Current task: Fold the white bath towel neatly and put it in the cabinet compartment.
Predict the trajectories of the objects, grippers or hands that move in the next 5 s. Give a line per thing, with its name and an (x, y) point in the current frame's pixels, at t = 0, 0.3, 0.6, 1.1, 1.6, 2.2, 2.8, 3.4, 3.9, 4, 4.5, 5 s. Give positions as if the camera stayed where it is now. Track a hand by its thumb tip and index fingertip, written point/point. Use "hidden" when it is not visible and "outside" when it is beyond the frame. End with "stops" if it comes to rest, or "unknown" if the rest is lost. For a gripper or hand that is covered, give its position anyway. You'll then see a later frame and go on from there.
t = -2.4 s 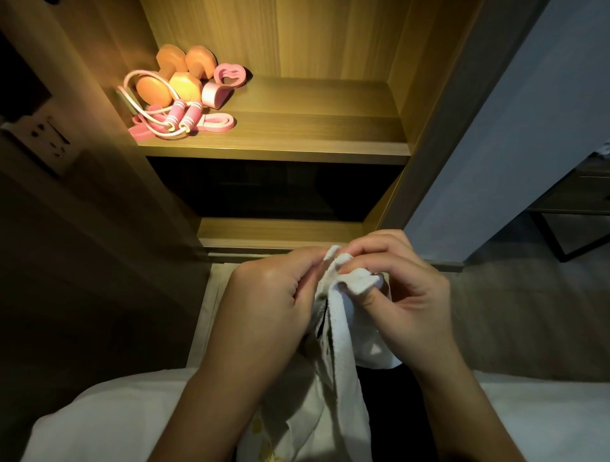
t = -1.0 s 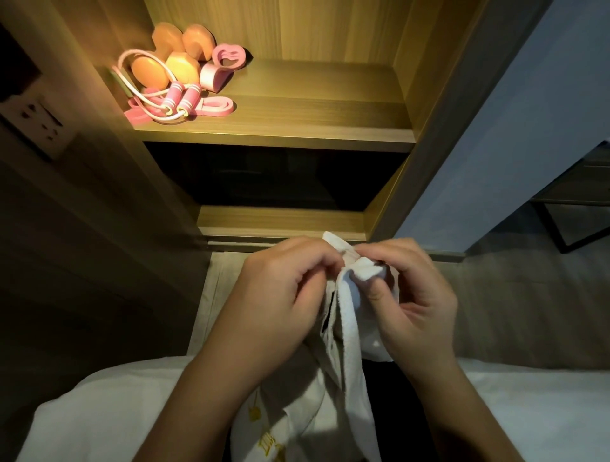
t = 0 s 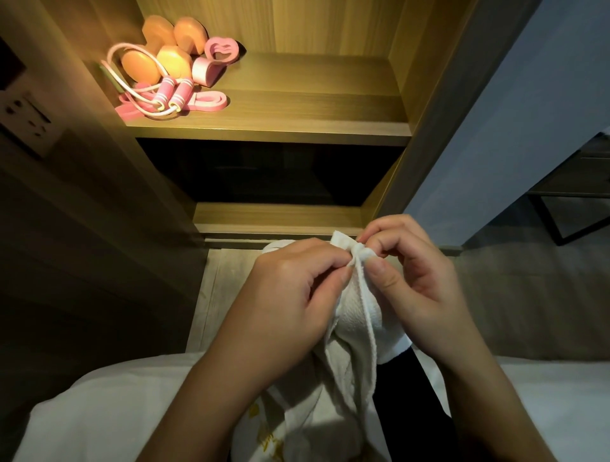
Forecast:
white bath towel: (334, 362) (336, 363) (336, 364) (347, 365) (368, 343) (363, 355) (342, 362) (341, 349) (343, 325) (343, 299) (367, 150) (382, 134)
left hand: (349, 266)/(358, 268) (350, 270)/(358, 270) (354, 272)/(364, 269) (370, 285)/(370, 281) (371, 306)/(362, 306) (386, 289)/(365, 302) (311, 369)/(312, 359) (324, 455)/(310, 450) (305, 399)/(313, 380) (284, 345)/(297, 329) (214, 9)/outside (241, 109)/(230, 106)
right hand: (365, 253)/(358, 260) (366, 260)/(369, 254) (365, 266)/(366, 251) (364, 272)/(373, 253) (368, 275)/(375, 255) (373, 271)/(355, 259) (359, 245)/(355, 239) (361, 249)/(356, 244) (387, 234)/(385, 235) (401, 211)/(397, 211) outside outside

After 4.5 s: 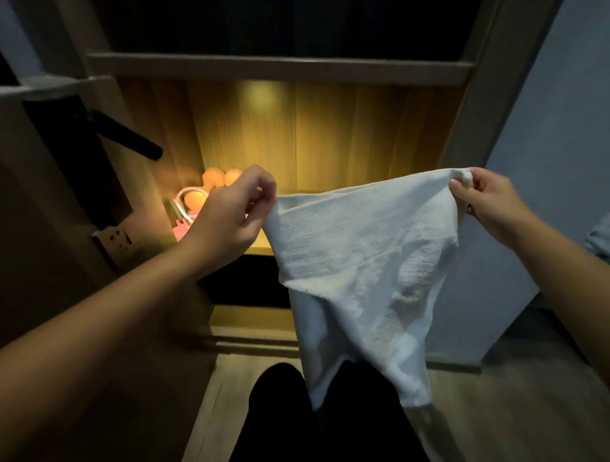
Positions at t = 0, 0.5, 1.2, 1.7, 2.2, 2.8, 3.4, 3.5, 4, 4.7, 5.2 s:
white bath towel: (364, 276) (375, 265) (343, 261) (343, 237) (325, 267) (355, 274) (342, 291) (341, 294) (347, 284) (356, 267) (312, 220)
left hand: (269, 202)/(272, 195) (275, 245)/(267, 243) (257, 179)/(262, 169) (241, 132)/(249, 124) (241, 183)/(243, 178) (242, 243)/(261, 219) (278, 258)/(266, 271) (288, 265)/(278, 270) (292, 218)/(289, 223) (253, 243)/(245, 241) (244, 96)/(247, 99)
right hand: (448, 181)/(444, 177) (436, 154)/(432, 151) (434, 153)/(431, 157) (442, 131)/(445, 135) (409, 180)/(411, 185) (421, 163)/(412, 162) (411, 180)/(402, 184) (413, 182)/(402, 186) (426, 184)/(416, 184) (404, 147)/(400, 146) (435, 108)/(438, 114)

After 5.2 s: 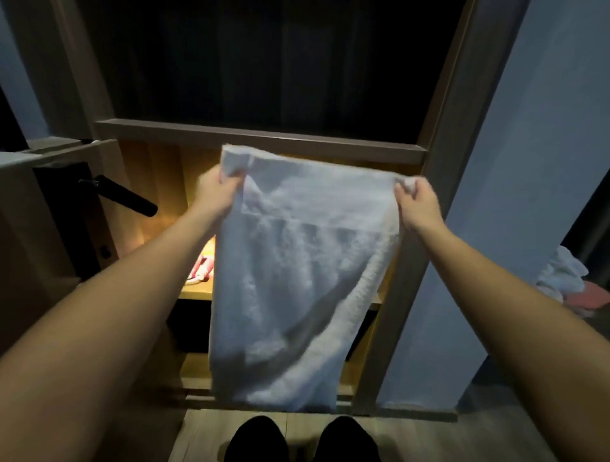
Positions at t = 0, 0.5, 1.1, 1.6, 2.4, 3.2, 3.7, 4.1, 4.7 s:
white bath towel: (295, 276) (302, 274) (312, 234) (309, 272) (312, 277) (306, 314) (321, 416) outside outside
left hand: (239, 169)/(241, 170) (229, 150)/(235, 167) (231, 108)/(241, 127) (240, 169)/(241, 184) (249, 185)/(248, 201) (229, 198)/(238, 211) (165, 307)/(204, 310) (216, 356)/(227, 368) (238, 454)/outside
right hand: (398, 185)/(401, 191) (401, 163)/(392, 176) (416, 112)/(402, 128) (393, 175)/(390, 186) (380, 202)/(388, 216) (402, 223)/(397, 222) (477, 349)/(436, 328) (397, 384)/(394, 397) (374, 449)/(373, 453)

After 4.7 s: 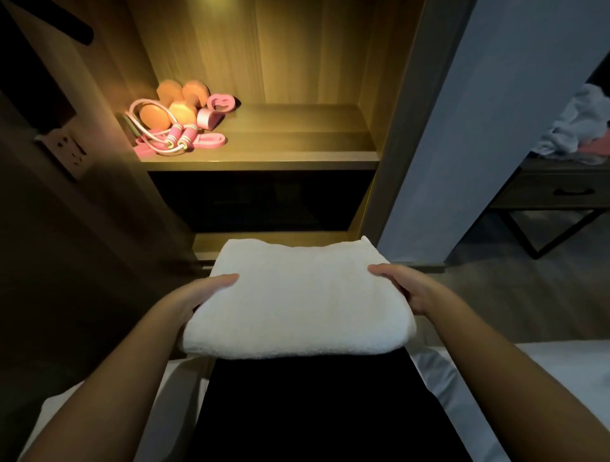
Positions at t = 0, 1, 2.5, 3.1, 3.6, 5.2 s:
white bath towel: (300, 300) (306, 325) (304, 340) (304, 314) (296, 307) (304, 317)
left hand: (240, 278)/(234, 294) (240, 284)/(242, 289) (221, 303)/(225, 311) (242, 260)/(240, 272) (221, 317)/(228, 324) (200, 348)/(208, 351)
right hand: (364, 270)/(363, 276) (374, 280)/(362, 283) (384, 294)/(371, 305) (350, 253)/(349, 259) (368, 298)/(355, 308) (411, 345)/(406, 338)

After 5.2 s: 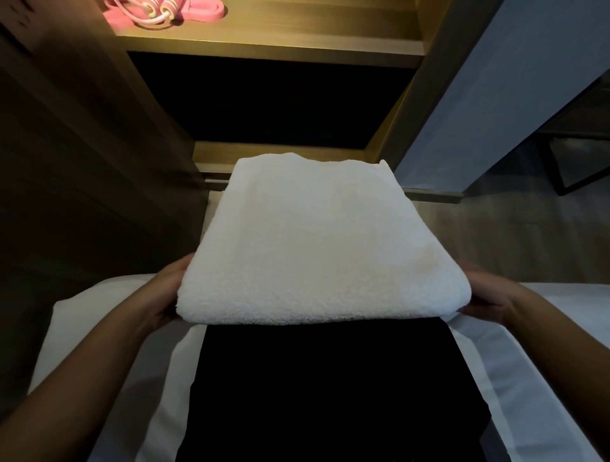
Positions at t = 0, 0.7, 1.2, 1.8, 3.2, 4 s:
white bath towel: (317, 243) (317, 245) (318, 246) (318, 250) (319, 263) (322, 259)
left hand: (207, 266)/(216, 270) (200, 248)/(210, 277) (192, 257)/(219, 286) (208, 226)/(216, 253) (235, 204)/(236, 217) (255, 168)/(247, 184)
right hand: (429, 279)/(425, 272) (441, 238)/(419, 265) (449, 250)/(408, 276) (429, 215)/(408, 245) (410, 209)/(396, 226) (382, 168)/(382, 182)

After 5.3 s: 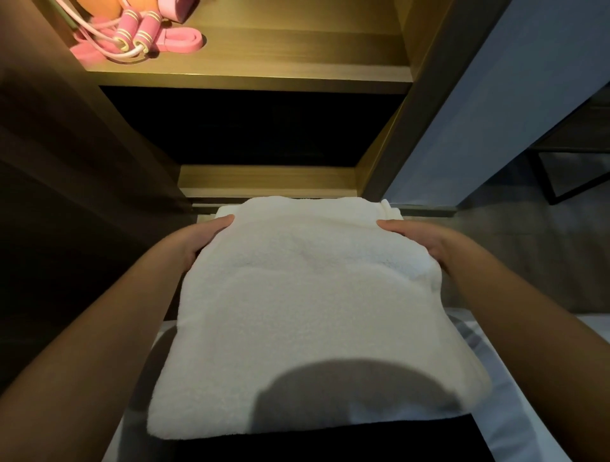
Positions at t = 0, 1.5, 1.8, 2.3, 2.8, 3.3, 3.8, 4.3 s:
white bath towel: (313, 314) (319, 262) (317, 292) (312, 299) (310, 300) (311, 297) (311, 292) (306, 269)
left hand: (237, 218)/(234, 236) (209, 309)/(218, 290) (207, 372)/(217, 334) (235, 383)/(228, 348) (252, 360)/(239, 340) (260, 379)/(240, 340) (250, 380)/(254, 325) (227, 307)/(244, 291)
right hand: (375, 225)/(378, 238) (426, 288)/(418, 273) (431, 340)/(422, 318) (396, 364)/(389, 337) (400, 316)/(398, 311) (366, 375)/(342, 348) (364, 355)/(356, 298) (393, 307)/(377, 292)

